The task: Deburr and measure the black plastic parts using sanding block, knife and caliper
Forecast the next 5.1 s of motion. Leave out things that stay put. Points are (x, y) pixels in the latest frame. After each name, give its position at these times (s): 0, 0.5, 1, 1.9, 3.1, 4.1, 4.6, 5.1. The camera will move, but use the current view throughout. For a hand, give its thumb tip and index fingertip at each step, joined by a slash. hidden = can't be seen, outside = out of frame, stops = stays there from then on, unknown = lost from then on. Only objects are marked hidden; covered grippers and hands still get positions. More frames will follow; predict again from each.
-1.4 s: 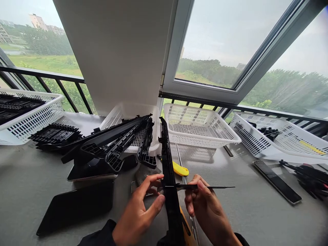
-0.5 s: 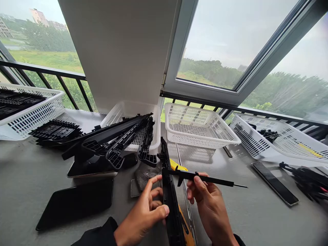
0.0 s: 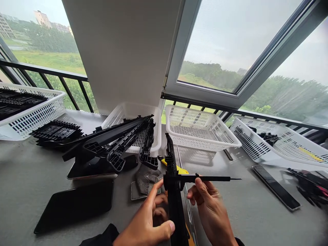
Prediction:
long black plastic part: (174, 195) (175, 197) (177, 199) (194, 208) (178, 211) (178, 212) (177, 213) (173, 209)
dark caliper: (199, 178) (199, 178) (201, 178) (219, 176) (207, 180) (209, 183) (209, 185) (200, 178)
left hand: (178, 229)/(166, 180) (180, 231)/(163, 177) (177, 238)/(175, 184) outside/(195, 233) (182, 225)/(161, 183) (183, 227)/(164, 185) (181, 225)/(164, 184) (177, 215)/(168, 187)
right hand: (196, 179)/(193, 184) (195, 180)/(193, 187) (196, 179)/(195, 188) (217, 176)/(213, 177) (205, 179)/(198, 182) (208, 184)/(199, 182) (207, 185)/(199, 181) (201, 174)/(199, 172)

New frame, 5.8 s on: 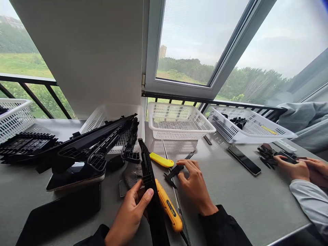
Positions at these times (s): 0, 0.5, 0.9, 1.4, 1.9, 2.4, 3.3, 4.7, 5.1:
long black plastic part: (152, 195) (152, 195) (152, 194) (152, 194) (152, 195) (152, 196) (144, 194) (143, 192) (145, 194)
dark caliper: (180, 166) (178, 172) (180, 172) (179, 180) (177, 179) (178, 181) (176, 179) (173, 178) (173, 182)
left hand: (154, 184)/(155, 176) (154, 184)/(155, 176) (154, 183)/(153, 177) (155, 185)/(149, 175) (154, 185)/(147, 173) (153, 188)/(160, 182) (148, 184)/(151, 193) (147, 183)/(154, 183) (148, 185)/(157, 185)
right hand: (182, 171)/(176, 165) (176, 174)/(172, 169) (175, 173)/(172, 171) (168, 178)/(166, 175) (172, 178)/(166, 169) (165, 181)/(168, 170) (166, 180)/(171, 180) (166, 181)/(174, 182) (162, 185)/(181, 188)

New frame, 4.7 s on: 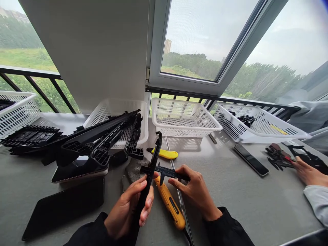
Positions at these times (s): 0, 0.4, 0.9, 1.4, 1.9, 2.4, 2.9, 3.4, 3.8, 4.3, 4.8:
long black plastic part: (146, 188) (148, 190) (143, 185) (144, 185) (148, 182) (143, 178) (142, 180) (149, 181) stops
dark caliper: (177, 176) (177, 179) (179, 170) (173, 168) stops
yellow utility knife: (164, 153) (164, 153) (164, 153) (162, 153) (178, 146) (170, 162) (168, 165) (176, 156) (178, 152) (177, 150) (175, 153)
left hand: (150, 179)/(157, 179) (151, 181)/(160, 181) (147, 175)/(154, 169) (141, 172)/(153, 169) (144, 176)/(152, 175) (140, 172)/(148, 172) (141, 172)/(148, 173) (148, 178)/(151, 181) (148, 177)/(150, 182) (147, 177)/(149, 177) (147, 176)/(147, 176)
right hand: (169, 178)/(177, 179) (165, 182)/(185, 185) (174, 172)/(185, 179) (169, 157)/(165, 149) (185, 150)/(180, 154) (172, 165)/(187, 170) (172, 166)/(183, 173) (179, 157)/(191, 166) (182, 154)/(191, 163) stops

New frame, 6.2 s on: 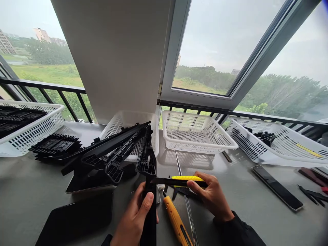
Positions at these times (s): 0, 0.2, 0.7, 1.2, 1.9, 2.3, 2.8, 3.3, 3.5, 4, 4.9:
long black plastic part: (150, 195) (159, 199) (158, 194) (156, 192) (153, 193) (157, 190) stops
yellow utility knife: (181, 181) (189, 170) (184, 175) (183, 188) (183, 188) (186, 184) (185, 186) (185, 188) (185, 188) (185, 188) (188, 182)
left hand: (153, 189)/(152, 183) (161, 202)/(155, 187) (158, 197)/(154, 186) (156, 194)/(148, 188) (156, 198)/(153, 181) (159, 206)/(155, 181) (160, 207)/(157, 183) (159, 206)/(154, 182) (157, 205)/(152, 182) (157, 206)/(154, 181) (154, 199)/(156, 176)
right hand: (186, 178)/(198, 189) (193, 171)/(198, 181) (182, 180)/(182, 181) (183, 191)/(187, 204) (183, 187)/(186, 204) (187, 186)/(190, 201) (186, 187)/(190, 203) (184, 192)/(195, 204) (185, 190)/(194, 204) (185, 188)/(192, 203) (188, 183)/(195, 198)

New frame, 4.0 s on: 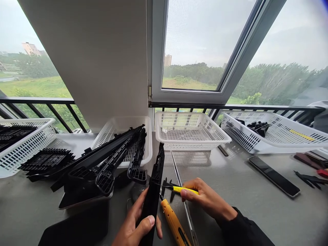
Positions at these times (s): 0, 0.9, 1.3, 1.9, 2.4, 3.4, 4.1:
yellow utility knife: (180, 189) (183, 184) (184, 181) (182, 184) (183, 183) (180, 182) (181, 180)
left hand: (151, 212)/(151, 186) (148, 205)/(152, 181) (146, 200)/(157, 190) (142, 197)/(155, 204) (147, 197)/(162, 204) (152, 215)/(156, 188) (147, 205)/(156, 186)
right hand: (179, 190)/(189, 205) (182, 185)/(192, 199) (183, 182)/(191, 197) (182, 185)/(193, 197) (183, 184)/(195, 197) (179, 184)/(195, 193) (180, 180)/(195, 191)

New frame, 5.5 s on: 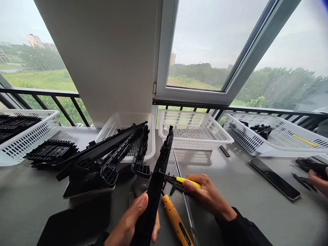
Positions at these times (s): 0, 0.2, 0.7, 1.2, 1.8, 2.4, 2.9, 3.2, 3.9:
long black plastic part: (155, 188) (153, 187) (155, 185) (155, 186) (157, 183) (149, 183) (159, 182) (160, 177) hidden
yellow utility knife: (182, 180) (182, 179) (182, 176) (182, 179) (185, 176) (178, 187) (187, 178) (179, 179) (179, 180)
left hand: (149, 191)/(166, 190) (146, 188)/(163, 188) (147, 190)/(161, 189) (152, 190)/(163, 195) (153, 192)/(163, 196) (145, 185)/(158, 189) (151, 192)/(166, 201) (156, 201)/(169, 203) unknown
right hand: (181, 180)/(194, 193) (181, 179)/(195, 192) (182, 177)/(194, 191) (182, 178)/(195, 192) (184, 177)/(197, 191) (177, 187)/(189, 199) (186, 178)/(194, 192) (182, 182)/(184, 200) (181, 184)/(189, 204)

